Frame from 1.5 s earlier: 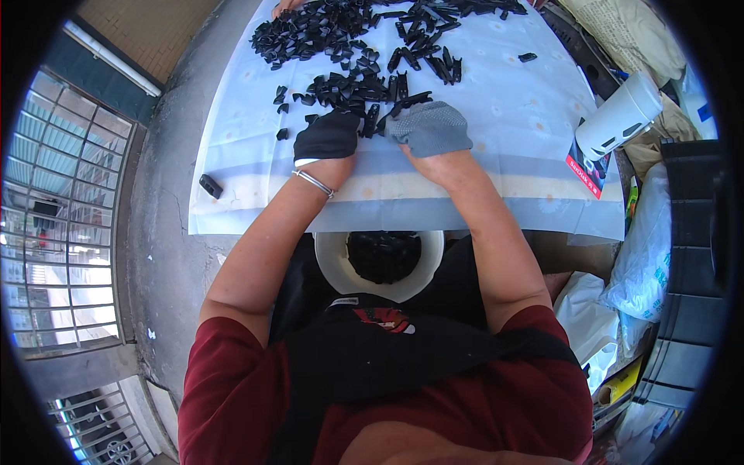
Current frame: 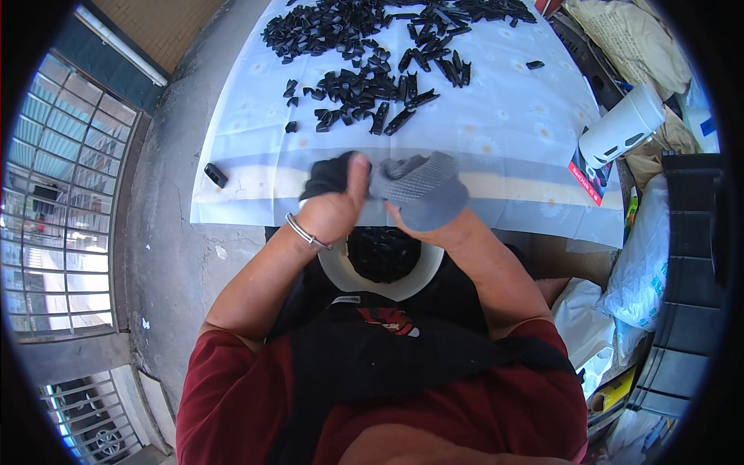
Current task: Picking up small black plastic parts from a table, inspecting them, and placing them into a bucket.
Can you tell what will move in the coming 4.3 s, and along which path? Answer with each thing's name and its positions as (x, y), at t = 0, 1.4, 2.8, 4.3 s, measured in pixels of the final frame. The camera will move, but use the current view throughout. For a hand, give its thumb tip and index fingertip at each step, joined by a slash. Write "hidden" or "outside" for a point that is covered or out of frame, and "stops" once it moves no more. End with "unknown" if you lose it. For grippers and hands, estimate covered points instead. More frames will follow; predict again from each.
long black plastic part: (399, 121) (367, 187) hidden hidden
long black plastic part: (379, 119) (379, 119) (399, 117) (356, 198)
small black plastic cap: hidden (345, 136) (350, 132) (351, 194)
left hand: (361, 154)/(361, 175) (355, 175)/(365, 177) (348, 146)/(347, 133) (358, 186)/(349, 196)
right hand: (385, 201)/(376, 178) (361, 193)/(354, 172) (402, 141)/(402, 126) (370, 212)/(364, 195)

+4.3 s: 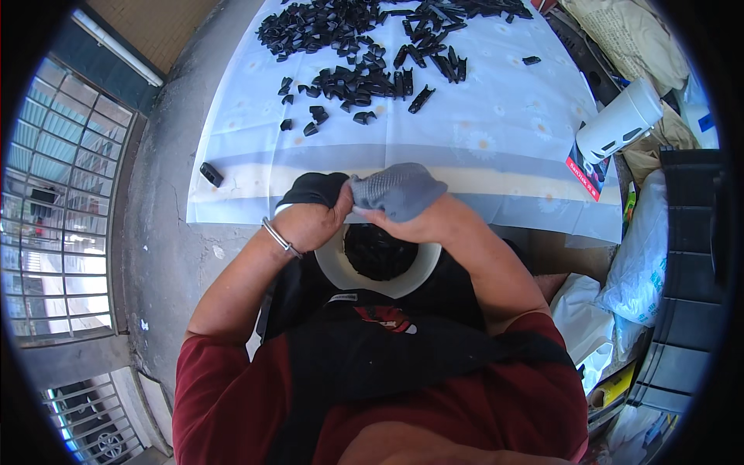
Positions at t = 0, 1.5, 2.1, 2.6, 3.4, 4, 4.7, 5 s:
long black plastic part: (421, 99) (374, 179) (364, 171) (339, 261) hidden hidden hidden hidden
long black plastic part: hidden hidden (409, 85) (409, 85) (409, 85) (460, 168) (389, 186) (390, 177)
left hand: (354, 183)/(346, 193) (364, 174)/(369, 169) (355, 152)/(357, 175) (356, 169)/(342, 166) (352, 146)/(358, 135) (348, 157)/(346, 154) (374, 172)/(384, 191) (367, 163)/(379, 182)
right hand: (367, 209)/(361, 192) (372, 187)/(370, 160) (390, 189)/(378, 174) (418, 126)/(424, 118) (460, 138)/(452, 117) (470, 160)/(456, 151) (393, 195)/(397, 171) (398, 194)/(401, 175)

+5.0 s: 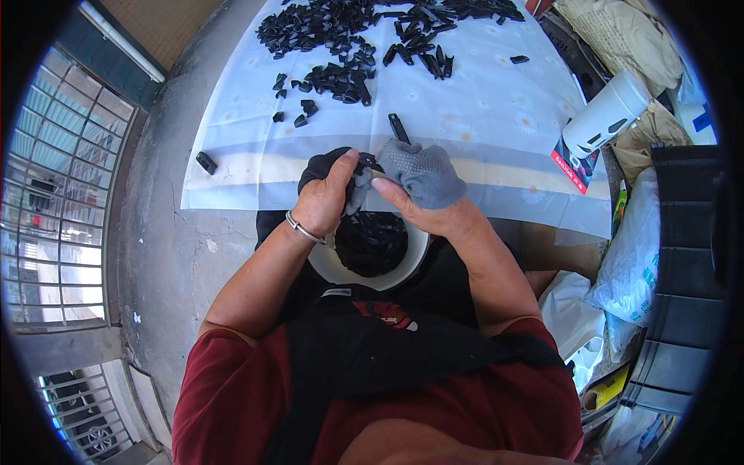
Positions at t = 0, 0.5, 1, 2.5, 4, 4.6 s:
long black plastic part: (399, 129) (399, 129) (388, 122) (360, 168) hidden hidden
long black plastic part: hidden hidden hidden hidden (429, 100) (357, 157)
left hand: (351, 152)/(363, 171) (360, 160)/(362, 176) (309, 126)/(303, 112) (341, 151)/(357, 177) (319, 121)/(326, 112) (354, 156)/(357, 164)
right hand: (380, 180)/(383, 163) (374, 196)/(369, 180) (388, 135)/(398, 125) (378, 183)/(377, 169) (433, 99)/(431, 92) (364, 155)/(366, 148)

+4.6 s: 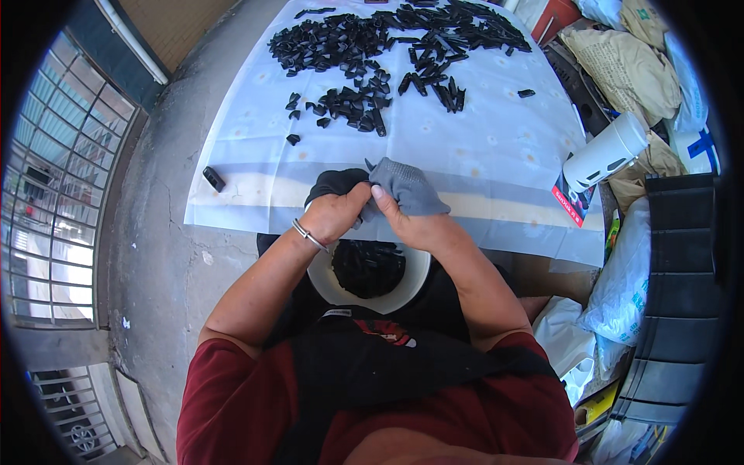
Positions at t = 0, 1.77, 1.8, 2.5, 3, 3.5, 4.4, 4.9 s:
long black plastic part: (378, 121) (378, 121) (377, 120) (480, 70) hidden hidden hidden hidden
bunch of long black plastic parts: (432, 77) (432, 77) (432, 77) (432, 77) (435, 84) (441, 131) stops
bunch of small black plastic caps: hidden hidden hidden (322, 54) (322, 54) (322, 54) (322, 48) (336, 92)
left hand: (367, 184)/(369, 191) (302, 146)/(291, 141) (301, 143)/(291, 137) (293, 153)/(297, 140) (285, 167)/(289, 157) (304, 147)/(300, 138) (325, 45)/(318, 49) (346, 99)/(342, 96)
right hand: (379, 186)/(380, 178) (394, 143)/(395, 129) (388, 135)/(388, 122) (478, 80)/(484, 72) (418, 54)/(425, 51) (434, 91)/(438, 82) (436, 130)/(440, 123) (456, 124)/(459, 111)

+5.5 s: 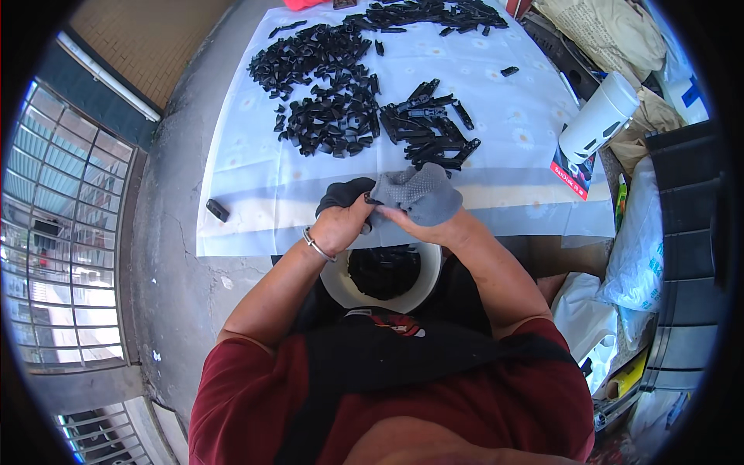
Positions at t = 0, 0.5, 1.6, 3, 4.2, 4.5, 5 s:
long black plastic part: (435, 162) (435, 162) (417, 173) (396, 212) hidden hidden hidden
long black plastic part: hidden hidden hidden hidden hidden (417, 160) (378, 206)
left hand: (375, 190)/(380, 194) (365, 175)/(376, 201) (320, 148)/(321, 139) (379, 202)/(393, 209) (359, 169)/(348, 159) (359, 172)/(355, 158) (358, 197)/(360, 172)
right hand: (380, 210)/(379, 187) (406, 209)/(405, 193) (421, 182)/(426, 170) (390, 226)/(389, 204) (414, 166)/(423, 154) (421, 166)/(424, 148) (398, 218)/(391, 198)

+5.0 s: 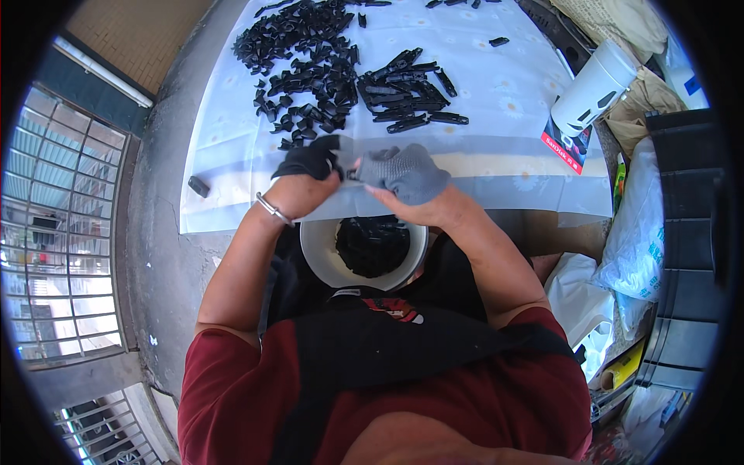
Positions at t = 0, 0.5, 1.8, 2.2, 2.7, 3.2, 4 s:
long black plastic part: (408, 123) (408, 123) (387, 133) (362, 153) hidden hidden hidden
small black plastic cap: hidden (284, 145) (280, 146) (327, 172) (330, 165) (337, 179) (340, 175)
left hand: (335, 168)/(337, 143) (343, 176)/(355, 184) (284, 146)/(279, 138) (316, 154)/(313, 150) (324, 174)/(323, 157) (341, 181)/(332, 163) (331, 161)/(344, 184)
right hand: (375, 188)/(367, 167) (354, 194)/(356, 176) (407, 150)/(399, 133) (379, 164)/(380, 150) (449, 117)/(451, 106) (363, 193)/(361, 172) (378, 197)/(369, 181)

